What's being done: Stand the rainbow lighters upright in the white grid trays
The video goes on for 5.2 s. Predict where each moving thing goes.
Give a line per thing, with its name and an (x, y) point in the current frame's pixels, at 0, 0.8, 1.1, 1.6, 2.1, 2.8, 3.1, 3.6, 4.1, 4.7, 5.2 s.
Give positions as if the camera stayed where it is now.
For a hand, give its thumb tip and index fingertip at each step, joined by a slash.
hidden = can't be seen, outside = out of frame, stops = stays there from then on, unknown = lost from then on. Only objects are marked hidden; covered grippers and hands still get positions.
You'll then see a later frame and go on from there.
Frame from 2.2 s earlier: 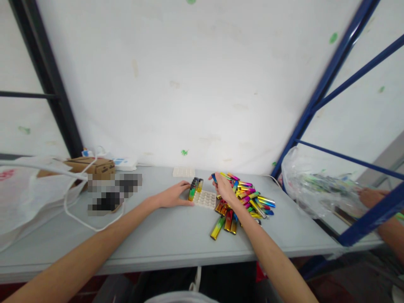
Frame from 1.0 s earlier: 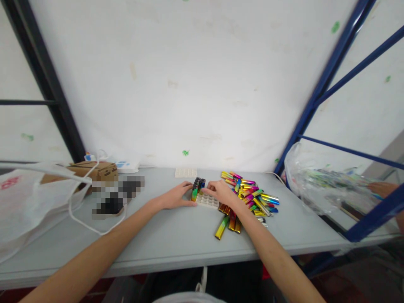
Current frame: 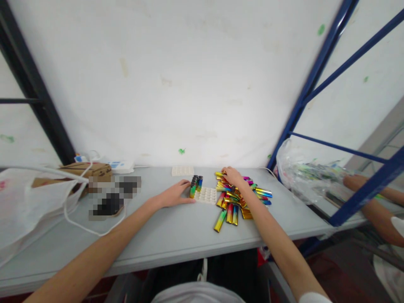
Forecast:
pink and gold lighter: hidden (219, 175) (214, 174) (216, 178) (217, 178) (201, 187) stops

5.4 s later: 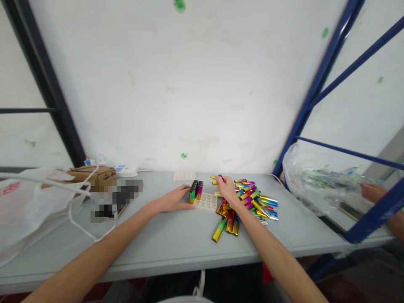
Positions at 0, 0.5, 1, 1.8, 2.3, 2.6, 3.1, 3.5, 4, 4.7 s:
magenta and gold lighter: (222, 179) (215, 181) (203, 190) (199, 194) stops
right hand: (215, 176)/(219, 187) (210, 178)/(212, 186) (202, 187)/(207, 196) (198, 197)/(204, 200) (208, 185)/(210, 191) (217, 184)/(214, 181) (221, 186)/(220, 184) (222, 172)/(222, 172) (218, 172)/(218, 178) (216, 176)/(220, 186)

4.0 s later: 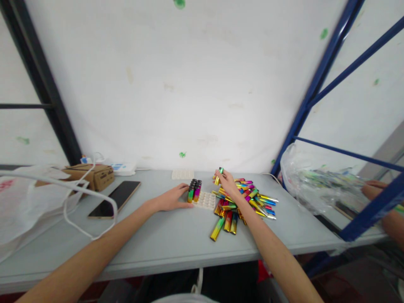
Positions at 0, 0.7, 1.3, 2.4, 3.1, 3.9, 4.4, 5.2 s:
green and gold lighter: (219, 175) (220, 178) (214, 180) (199, 195) stops
right hand: (216, 171)/(216, 176) (215, 175)/(219, 185) (208, 180)/(210, 185) (198, 197)/(203, 198) (223, 180)/(221, 176) (223, 171)/(221, 169) (221, 169)/(218, 171) (216, 175)/(219, 186)

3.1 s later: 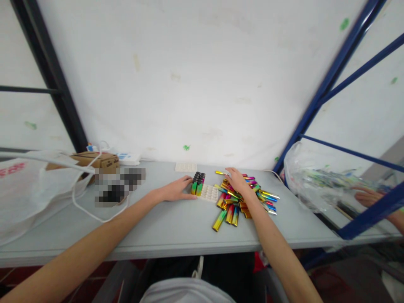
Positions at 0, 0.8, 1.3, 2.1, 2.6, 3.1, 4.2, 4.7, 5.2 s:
dark silver and gold lighter: (221, 173) (221, 168) (226, 171) (221, 177) (216, 175) (208, 179) stops
green and gold lighter: hidden hidden hidden hidden hidden hidden hidden (231, 183) (221, 165)
right hand: (226, 174)/(224, 170) (226, 165)/(224, 163) (225, 163)/(221, 165) (219, 169)/(222, 180) (217, 168)/(211, 174) (209, 178)/(209, 175) (237, 196)/(236, 195) (232, 186)/(233, 184) (222, 161)/(220, 163)

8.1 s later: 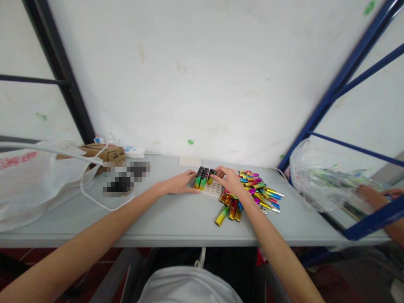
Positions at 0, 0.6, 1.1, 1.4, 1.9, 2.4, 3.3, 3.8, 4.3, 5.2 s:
pink and gold lighter: hidden hidden hidden (244, 174) (243, 165) (235, 167) (233, 170) (230, 171) (217, 179) (209, 179)
right hand: (211, 177)/(213, 174) (229, 165)/(227, 163) (238, 175)/(238, 173) (237, 176)/(239, 175) (245, 158)/(239, 172) (228, 165)/(230, 166) (227, 166)/(230, 175) (224, 167)/(228, 176) (213, 173)/(217, 182) (239, 174)/(238, 177)

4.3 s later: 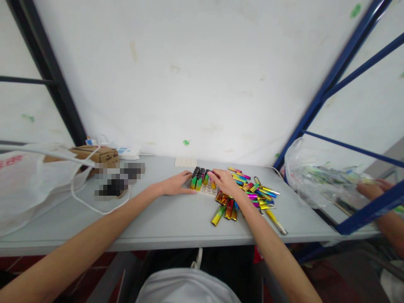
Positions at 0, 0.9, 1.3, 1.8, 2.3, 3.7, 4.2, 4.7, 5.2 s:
silver and gold lighter: (276, 222) (276, 221) (276, 221) (267, 178) (228, 165) (218, 173) (207, 183) stops
right hand: (208, 173)/(213, 182) (234, 173)/(233, 176) (279, 221)/(279, 216) (261, 179)/(262, 175) (225, 158)/(223, 160) (214, 170)/(216, 177) (206, 179)/(214, 186) (205, 182)/(212, 187) (221, 216)/(215, 202)

